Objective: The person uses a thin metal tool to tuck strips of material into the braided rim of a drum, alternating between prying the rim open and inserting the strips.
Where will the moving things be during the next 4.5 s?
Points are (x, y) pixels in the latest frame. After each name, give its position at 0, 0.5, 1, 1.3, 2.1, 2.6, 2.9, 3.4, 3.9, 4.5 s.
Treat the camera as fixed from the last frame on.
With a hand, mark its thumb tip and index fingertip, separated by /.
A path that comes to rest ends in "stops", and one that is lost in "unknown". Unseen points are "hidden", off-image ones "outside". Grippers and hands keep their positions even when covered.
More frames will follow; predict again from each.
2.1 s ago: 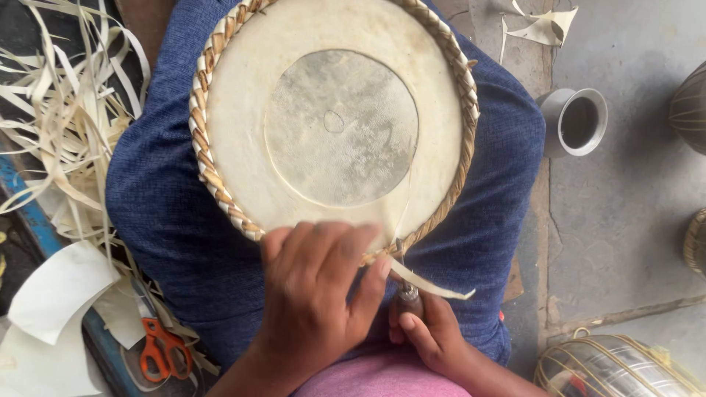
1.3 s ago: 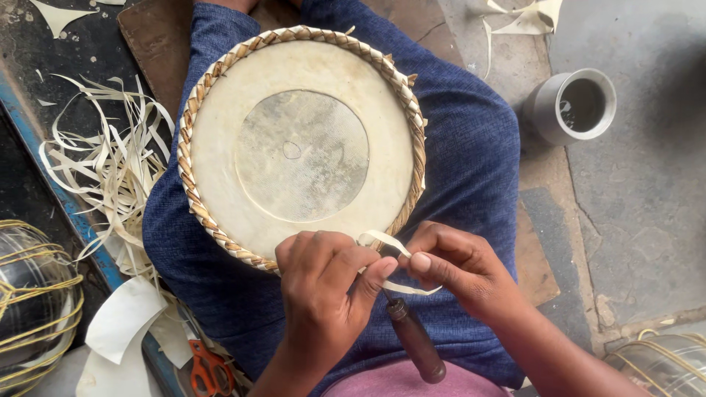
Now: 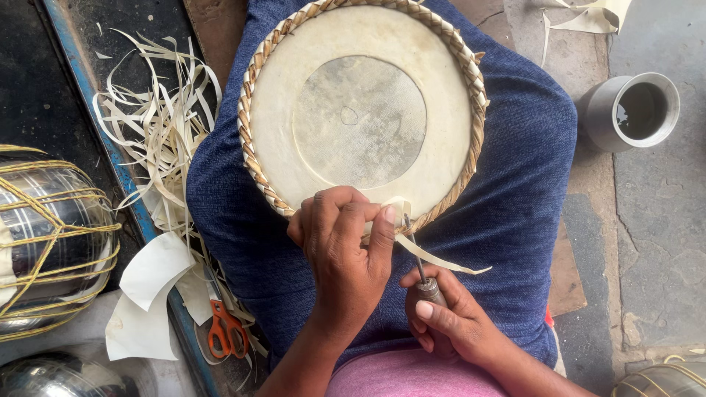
steel drum with braided rim: (362, 119) (362, 117) (350, 119) (358, 120) (367, 124) (369, 128) (378, 120) (385, 131) (380, 125) (389, 120)
wooden-handled metal awl: (429, 291) (430, 290) (551, 234) (605, 168) stops
thin rawhide strip: (436, 260) (442, 260) (429, 259) (427, 264) (408, 256) (430, 282) (448, 274) (456, 275) (426, 278) (397, 251)
left hand: (398, 212)/(383, 216) (411, 218)/(399, 222) (403, 231)/(400, 222) (395, 249)/(398, 228) (385, 242)/(390, 236) (390, 243)/(392, 234) (404, 236)/(405, 232) (414, 238)/(414, 233) (378, 247)/(390, 236) (380, 216)/(388, 218)
right hand: (424, 304)/(406, 284) (425, 303)/(417, 264) (541, 248)/(550, 230) (553, 218)/(552, 209) (430, 258)/(438, 275) (405, 265)/(420, 239) (368, 250)/(379, 227) (407, 208)/(405, 199) (578, 258)/(569, 241) (576, 196)/(561, 205)

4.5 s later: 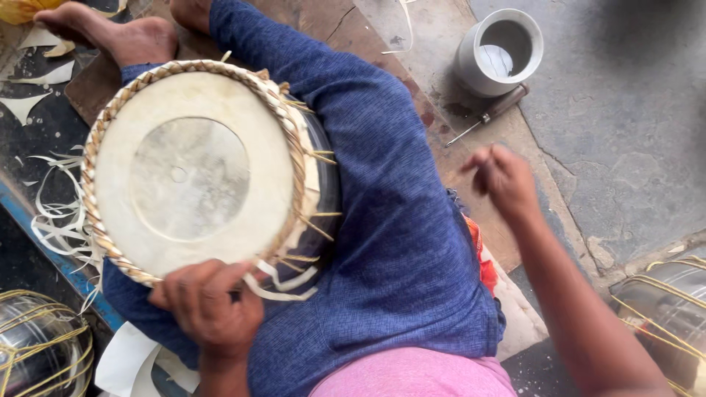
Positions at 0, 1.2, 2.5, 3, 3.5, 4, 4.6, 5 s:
steel drum with braided rim: (210, 176) (178, 192) (150, 207) (155, 214) (166, 215) (175, 211) (155, 204) (174, 182)
wooden-handled metal awl: (493, 111) (328, 210) (314, 213) (304, 219) (312, 225) (293, 241) (321, 241) (281, 199)
thin rawhide strip: (276, 291) (175, 146) (146, 129) (164, 157) (151, 160) (157, 172) (246, 258) (166, 137)
left hand: (252, 263)/(246, 266) (174, 172)/(169, 158) (209, 193)/(154, 179) (205, 196)/(151, 183) (206, 199)/(164, 187) (220, 222)/(173, 200) (252, 274)/(210, 248) (182, 171)/(178, 171)
right hand: (477, 151)/(470, 165) (351, 246)/(328, 196) (329, 239)/(311, 191) (311, 244)/(300, 188) (316, 239)/(301, 200) (314, 258)/(294, 205) (334, 269)/(316, 245) (309, 249)/(285, 189)

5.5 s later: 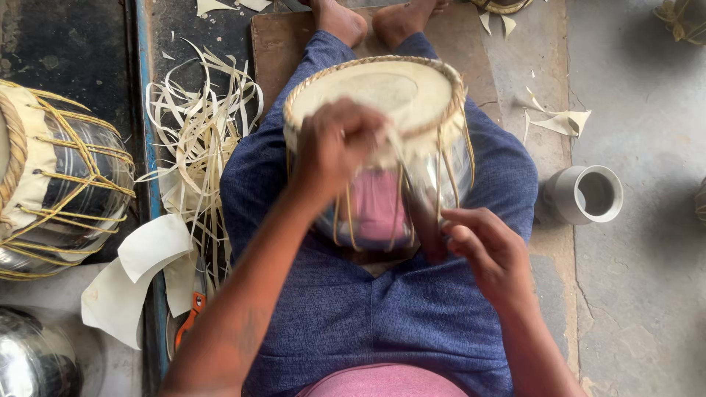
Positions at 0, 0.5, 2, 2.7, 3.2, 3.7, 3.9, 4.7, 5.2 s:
steel drum with braided rim: (378, 149) (374, 138) (391, 139) (370, 156) (367, 158) (376, 153) (375, 140) (378, 156) (384, 142)
wooden-handled metal awl: (418, 210) hidden (401, 187) (398, 230) (396, 231) (419, 228) (421, 229) (480, 254) (525, 273)
thin rawhide strip: (392, 138) (397, 236) (367, 88) (389, 137) (338, 153) (383, 111) (379, 111) (362, 109) (384, 96)
left hand: (384, 133)/(384, 129) (386, 220)/(397, 213) (357, 110)/(346, 116) (360, 161)/(345, 165) (382, 157)/(366, 160) (387, 118)/(364, 150) (392, 125)/(363, 157) (347, 133)/(346, 132) (370, 105)/(365, 112)
right hand: (456, 230)/(446, 214) (410, 259)/(402, 251) (399, 231)/(414, 182) (403, 276)/(409, 228) (400, 273)/(409, 225) (416, 263)/(431, 226) (418, 264)/(410, 237) (538, 248)/(552, 236) (371, 136)/(386, 138)

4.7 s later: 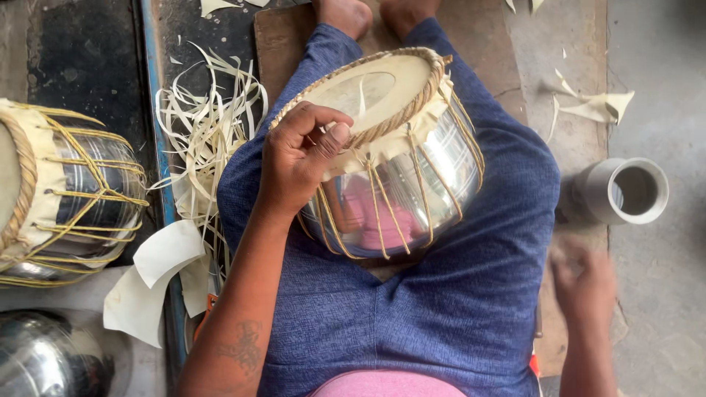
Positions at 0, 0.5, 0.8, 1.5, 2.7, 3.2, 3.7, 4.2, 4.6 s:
steel drum with braided rim: (377, 152) (384, 138) (373, 140) (357, 149) (389, 143) (385, 139) (380, 136) (375, 132) (367, 124)
wooden-handled metal awl: (481, 256) (526, 277) (526, 277) (526, 277) (526, 277) (569, 314) (640, 248) (646, 209) (665, 223)
thin rawhide strip: (362, 105) (385, 92) (390, 97) (401, 87) (408, 59) hidden hidden hidden hidden
left hand: (346, 128)/(346, 128) (369, 101)/(366, 108) (375, 54)/(375, 74) (371, 50)/(375, 65) (377, 61)/(374, 68) unknown
right hand: (555, 255)/(571, 243) (372, 132)/(387, 135) (406, 130)/(419, 130) (389, 110)/(411, 118) (554, 198)/(560, 187) (560, 321)/(586, 309) (639, 278)/(664, 266) (643, 223)/(663, 210) outside/(682, 247)

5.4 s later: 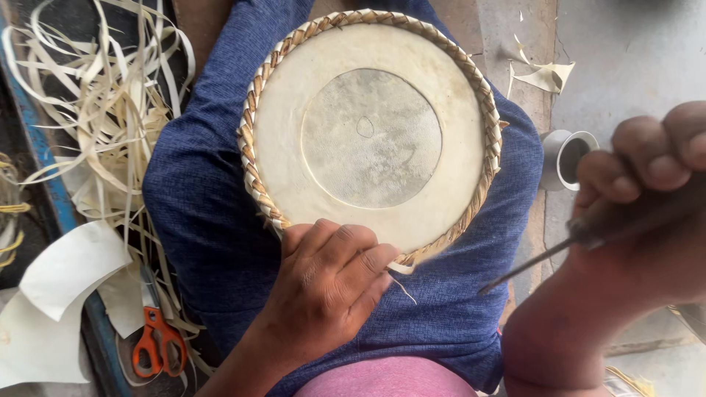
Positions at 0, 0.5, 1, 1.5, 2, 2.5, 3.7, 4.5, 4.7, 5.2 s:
steel drum with braided rim: (370, 138) (350, 129) (353, 135) (361, 134) (372, 133) (364, 130) (379, 128) (411, 134) (416, 132) (438, 147)
wooden-handled metal awl: (596, 229) (506, 241) (504, 294) (519, 312) (521, 307) (514, 328) (483, 307) (457, 302) (480, 329) (479, 292)
thin rawhide strip: (404, 266) (400, 220) (413, 263) (427, 270) (429, 227) (448, 229) (464, 252) (480, 248) (477, 242) (495, 216)
left hand: (391, 279)/(394, 256) (385, 261)/(382, 249) (350, 296)/(329, 256) (392, 274)/(390, 255) (414, 252)/(411, 243) (410, 257)/(409, 246) (414, 258)/(428, 243) (424, 258)/(447, 241) (421, 250)/(443, 228) (431, 245)/(461, 211)
right hand: (627, 231)/(668, 170) (503, 284)/(577, 235) (536, 336)/(526, 291) (545, 345)/(581, 317) (557, 362)/(521, 303) (537, 389)/(499, 315) (490, 345)/(486, 303) (468, 341)/(475, 304) (506, 377)/(507, 323) (496, 341)/(503, 292)

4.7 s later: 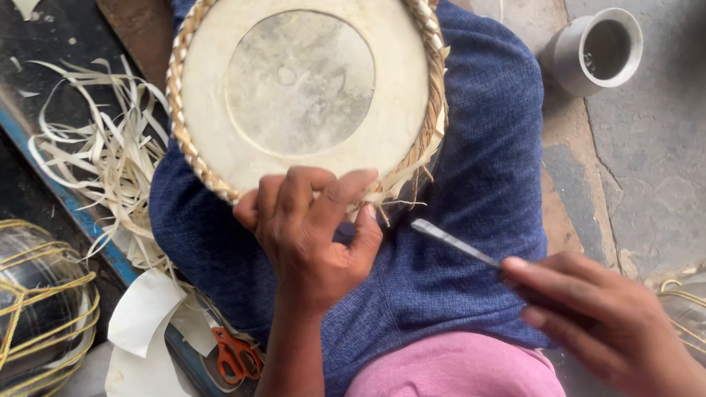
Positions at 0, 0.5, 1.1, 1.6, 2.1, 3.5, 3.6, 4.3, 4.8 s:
steel drum with braided rim: (307, 94) (327, 99) (326, 94) (326, 98) (326, 106) (328, 110) (328, 111) (332, 116) (319, 103)
wooden-handled metal awl: (510, 272) (493, 236) (482, 226) (478, 222) (455, 191) (422, 171) (415, 165) (415, 173) (411, 164)
thin rawhide strip: (399, 180) (399, 146) (394, 130) (389, 119) (345, 121) (339, 128) (340, 123) (329, 136) (332, 127)
left hand: (371, 208)/(375, 177) (371, 199)/(379, 154) (378, 184)/(371, 157) (404, 188)/(363, 157) (419, 162)/(338, 146) (369, 129)/(313, 123) (367, 129)/(311, 123) (358, 130)/(308, 123) (355, 123)/(310, 113)
right hand: (528, 316)/(508, 256) (503, 279)/(490, 224) (495, 276)/(476, 221) (488, 267)/(469, 218) (465, 232)/(458, 191) (450, 211)/(435, 161) (449, 204)/(430, 159) (438, 201)/(419, 154) (436, 208)/(419, 152)

